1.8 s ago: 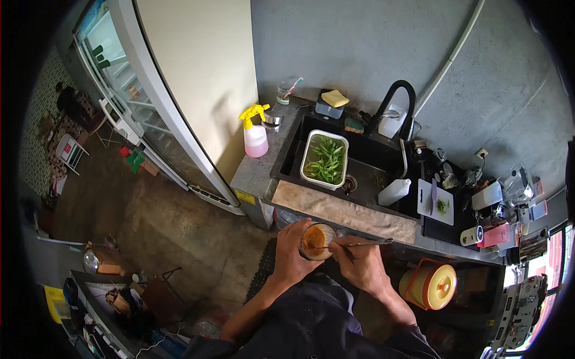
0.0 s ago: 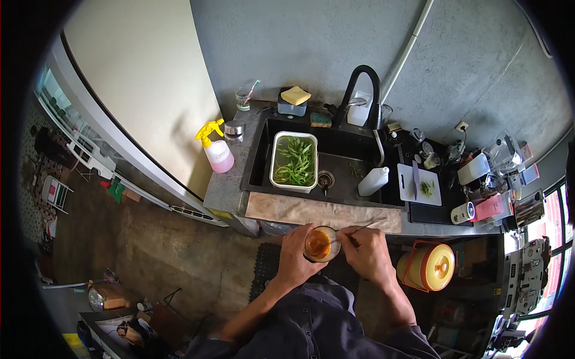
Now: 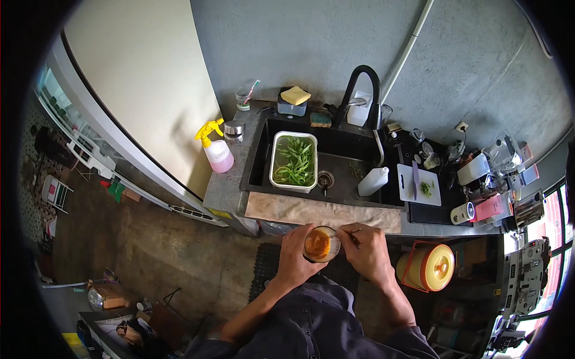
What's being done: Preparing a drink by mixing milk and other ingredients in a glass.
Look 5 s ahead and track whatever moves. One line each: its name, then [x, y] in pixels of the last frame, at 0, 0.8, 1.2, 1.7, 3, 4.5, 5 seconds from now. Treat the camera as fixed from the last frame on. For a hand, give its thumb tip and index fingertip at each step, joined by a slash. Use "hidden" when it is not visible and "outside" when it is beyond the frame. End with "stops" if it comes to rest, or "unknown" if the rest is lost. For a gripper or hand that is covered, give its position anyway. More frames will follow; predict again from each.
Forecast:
ribbed glass with orange mixture: [321, 244] [328, 249] [329, 249] [330, 248] [332, 246] stops
long metal bar spoon: [350, 234] [360, 236] [360, 238] [359, 236] [368, 261] stops
left hand: [328, 258]/[316, 226] [334, 262]/[323, 230] [336, 262]/[324, 230] [336, 263]/[324, 230] [336, 256]/[326, 224] stops
right hand: [334, 240]/[334, 237] [344, 243]/[345, 240] [347, 241]/[347, 239] [348, 239]/[349, 237] [350, 260]/[351, 257] stops

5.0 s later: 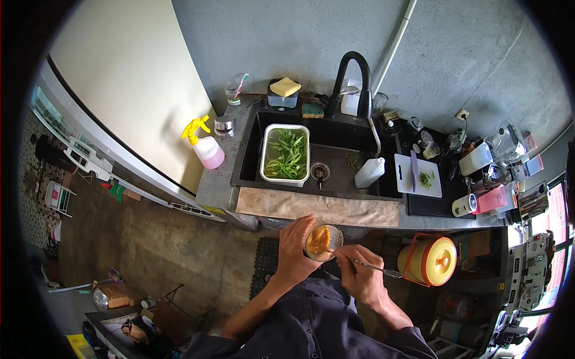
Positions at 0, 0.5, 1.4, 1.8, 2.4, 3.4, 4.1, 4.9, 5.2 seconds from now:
ribbed glass with orange mixture: [323, 242] [323, 243] [321, 247] [321, 250] [321, 250] [343, 230] [389, 190] [395, 179] [395, 177]
long metal bar spoon: [358, 262] [358, 263] [362, 267] [349, 273] [346, 271] [377, 242] [421, 195] [424, 185] [424, 181]
left hand: [329, 250]/[315, 219] [330, 252]/[315, 220] [328, 256]/[314, 223] [328, 259]/[316, 227] [326, 262]/[317, 229] [345, 242]/[342, 209] [391, 203]/[388, 172] [395, 193]/[394, 161] [395, 191]/[394, 160]
right hand: [337, 256]/[339, 253] [336, 252]/[334, 248] [346, 260]/[344, 257] [331, 261]/[330, 257] [330, 262]/[330, 260] [360, 235]/[359, 235] [410, 189]/[409, 188] [414, 178]/[413, 178] [412, 177]/[411, 176]

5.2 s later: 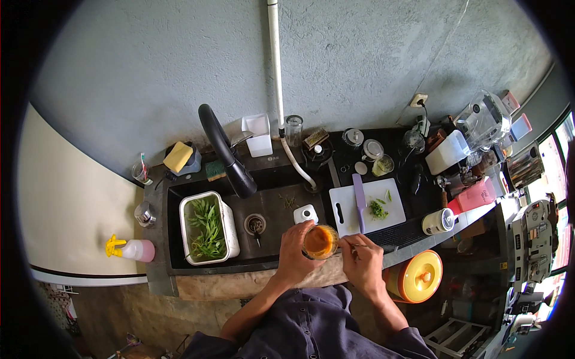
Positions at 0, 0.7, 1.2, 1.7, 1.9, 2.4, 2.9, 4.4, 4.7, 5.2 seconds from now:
long metal bar spoon: [358, 246] [355, 257] [358, 253] [359, 254] [358, 252] [357, 254] [360, 252] stops

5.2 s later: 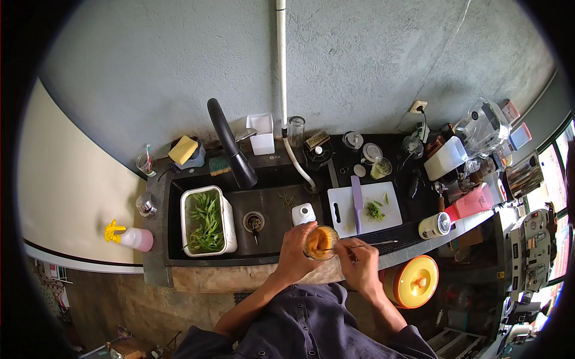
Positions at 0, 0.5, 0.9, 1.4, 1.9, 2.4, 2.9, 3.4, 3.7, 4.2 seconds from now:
long metal bar spoon: [358, 246] [358, 246] [358, 249] [357, 249] [356, 251] [355, 251] [363, 253] [378, 258] [376, 257] [367, 250]
right hand: [337, 244]/[337, 242] [340, 244]/[339, 243] [340, 245]/[339, 246] [339, 244]/[338, 242] [336, 245]/[336, 245] [335, 246]/[334, 244] [344, 249]/[339, 250] [359, 251]/[354, 252] [367, 249]/[360, 251] [370, 244]/[361, 248]

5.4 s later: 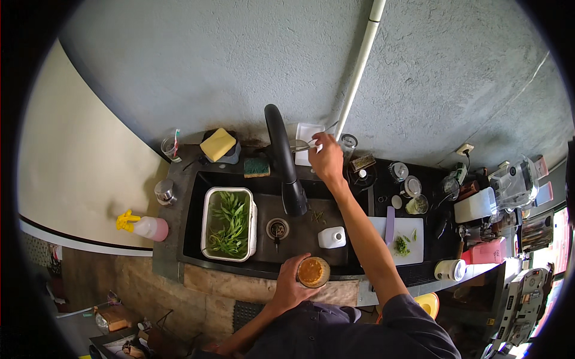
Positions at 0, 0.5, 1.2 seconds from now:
ribbed glass with orange mixture: [313, 272] [317, 272] [327, 299]
small metal mesh strainer: [299, 145] [338, 111] [414, 302]
left hand: [322, 285]/[309, 255] [325, 285]/[313, 256] [326, 313]/[334, 284]
right hand: [316, 146]/[317, 133] [350, 117]/[351, 113] [409, 297]/[408, 292]

